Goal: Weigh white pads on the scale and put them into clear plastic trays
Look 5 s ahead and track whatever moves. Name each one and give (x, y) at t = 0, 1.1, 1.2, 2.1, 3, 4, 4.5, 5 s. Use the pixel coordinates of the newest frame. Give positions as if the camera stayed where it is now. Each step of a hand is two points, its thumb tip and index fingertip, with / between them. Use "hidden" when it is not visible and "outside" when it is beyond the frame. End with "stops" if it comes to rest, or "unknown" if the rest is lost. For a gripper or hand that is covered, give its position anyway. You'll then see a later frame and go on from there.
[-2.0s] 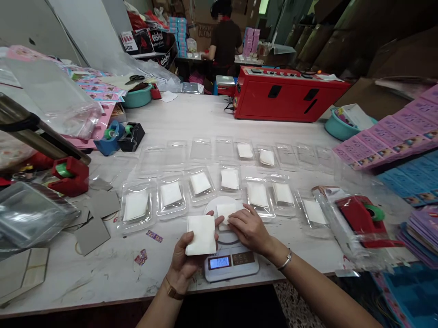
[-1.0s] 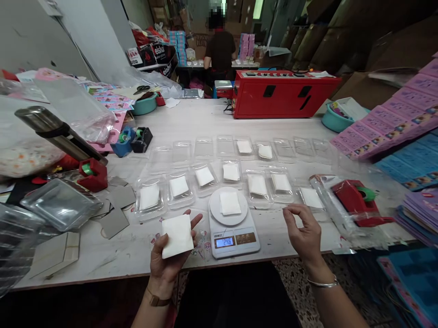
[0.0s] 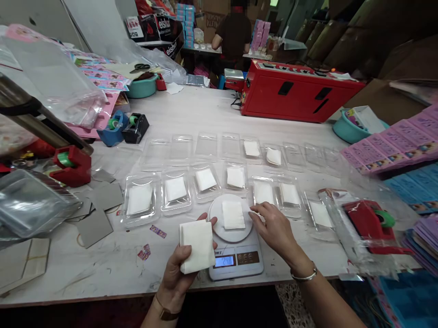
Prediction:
thick stack of white pads: (197, 246) (219, 233) (220, 233) (221, 233) (221, 234) (183, 248) stops
thin white pad: hidden hidden hidden hidden hidden (235, 215) (240, 217) (247, 224)
left hand: (191, 249)/(203, 217) (214, 228)/(224, 211) (215, 228)/(224, 212) (217, 230)/(225, 213) (218, 230)/(224, 213) (174, 251)/(198, 218) (173, 249)/(197, 216) (177, 249)/(197, 214)
right hand: (252, 213)/(249, 212) (235, 203)/(235, 205) (235, 203)/(235, 206) (233, 203)/(234, 207) (233, 203)/(233, 208) (238, 203)/(238, 209) (246, 207)/(246, 215) (256, 212)/(259, 221)

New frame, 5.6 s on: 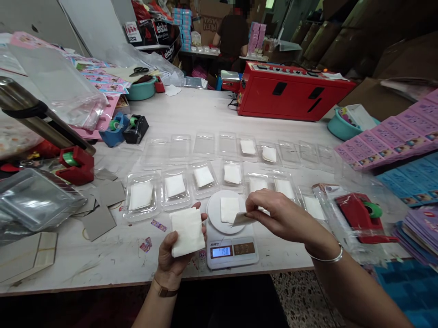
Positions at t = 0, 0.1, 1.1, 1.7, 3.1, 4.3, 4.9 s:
thick stack of white pads: (187, 231) (192, 229) (192, 254) (218, 238) (232, 239) hidden (219, 212)
small bundle of white pads: (230, 210) (230, 210) (230, 210) (229, 208) (232, 208) (227, 146) (227, 145)
left hand: (179, 233)/(195, 204) (184, 232)/(197, 203) (185, 260)/(205, 225) (211, 238)/(233, 219) (227, 241)/(240, 218) unknown
right hand: (249, 212)/(253, 220) (248, 220)/(253, 227) (240, 199)/(238, 195) (230, 199)/(232, 199) (234, 215)/(230, 209) (230, 145)/(224, 143) (237, 196)/(233, 187)

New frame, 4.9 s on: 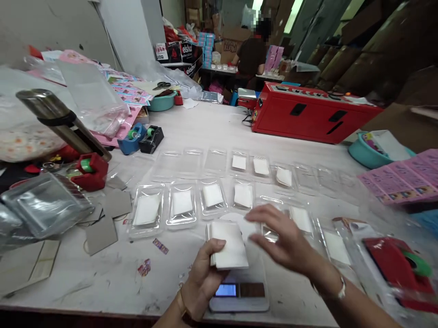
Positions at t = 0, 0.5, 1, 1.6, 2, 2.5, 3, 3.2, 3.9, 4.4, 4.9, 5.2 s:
thick stack of white pads: (228, 244) (235, 308) (236, 323) (239, 315) (238, 298) (240, 300) (232, 296) (218, 291) (209, 252) (198, 263) (133, 324) (133, 326)
small bundle of white pads: hidden hidden hidden (244, 301) (242, 288) (244, 291) (247, 278) (258, 234) (238, 237) stops
left hand: (225, 241)/(231, 224) (239, 293)/(247, 287) (242, 307)/(248, 298) (230, 294)/(246, 286) (230, 278)/(246, 273) (233, 279)/(248, 275) (222, 275)/(236, 266) (209, 275)/(227, 263) (197, 239)/(219, 230) (182, 255)/(216, 231) outside/(163, 254) outside/(164, 256)
right hand: (251, 232)/(247, 220) outside outside outside (255, 310)/(255, 323) (254, 309)/(258, 326) (256, 272)/(256, 284) (267, 226)/(268, 236) (241, 249)/(239, 251) (276, 258)/(274, 247) (337, 302)/(333, 300) (331, 301)/(325, 297)

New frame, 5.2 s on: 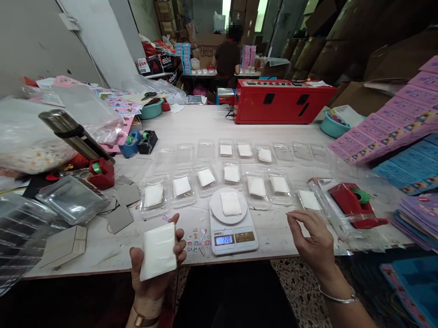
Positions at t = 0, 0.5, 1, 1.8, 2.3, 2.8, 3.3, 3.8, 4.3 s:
thick stack of white pads: (158, 251) (184, 233) (210, 208) (211, 206) (214, 208) (215, 208) (215, 208) (215, 209) (196, 211)
thin white pad: hidden hidden hidden hidden (234, 202) (233, 202) (233, 201) (232, 201) (239, 194)
left hand: (138, 251)/(172, 218) (166, 224)/(197, 208) (202, 196)/(218, 198) (202, 196)/(220, 196) (207, 197)/(220, 198) (208, 198)/(220, 197) (208, 198)/(220, 197) (209, 198)/(221, 197) (186, 207)/(201, 193)
right hand: (290, 218)/(286, 217) (248, 215)/(246, 211) (234, 209)/(236, 214) (244, 196)/(247, 204) (239, 198)/(240, 203) (239, 197)/(239, 203) (238, 198)/(238, 203) (237, 198)/(236, 202) (244, 188)/(248, 193)

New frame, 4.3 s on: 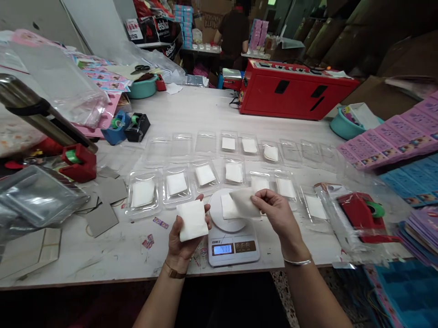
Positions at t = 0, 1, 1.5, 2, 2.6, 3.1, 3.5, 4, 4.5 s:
thick stack of white pads: (192, 220) (221, 251) (166, 247) (198, 247) (224, 256) (224, 256) (223, 253) (222, 247) (198, 232)
thin white pad: (245, 202) (216, 245) hidden hidden hidden hidden hidden hidden hidden
thin white pad: hidden hidden hidden hidden hidden hidden (224, 243) (230, 237) (232, 204)
left hand: (181, 218)/(199, 196) (216, 244)/(222, 213) (158, 251)/(174, 213) (194, 246)/(201, 213) (227, 257)/(224, 220) (227, 256)/(223, 220) (224, 251)/(223, 217) (220, 238)/(228, 216) (194, 231)/(204, 202)
right hand: (252, 197)/(255, 201) (224, 235)/(229, 242) (277, 216)/(277, 219) (248, 231)/(245, 231) (238, 240)/(233, 240) (241, 240)/(237, 246) (243, 250)/(237, 253) (236, 229)/(236, 217) (233, 198)/(235, 189)

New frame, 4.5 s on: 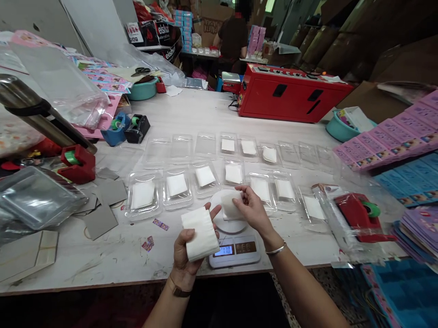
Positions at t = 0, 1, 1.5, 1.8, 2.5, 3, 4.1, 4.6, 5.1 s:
thick stack of white pads: (200, 233) (180, 236) (181, 237) (187, 237) (228, 235) (232, 237) hidden hidden (184, 216)
small bundle of white pads: (231, 210) (231, 210) (231, 210) (231, 210) (231, 203) (230, 204) (209, 146) (204, 148) (203, 142)
left hand: (196, 232)/(205, 203) (176, 237)/(191, 204) (177, 237)/(191, 204) (184, 237)/(199, 205) (224, 230)/(235, 209) (228, 234)/(241, 220) unknown
right hand: (234, 199)/(236, 190) (288, 204)/(287, 202) (288, 206)/(287, 210) (273, 208)/(278, 224) (224, 196)/(229, 196) (224, 207)/(226, 199) (206, 144)/(209, 143) (201, 144)/(201, 142) (205, 138)/(204, 138)

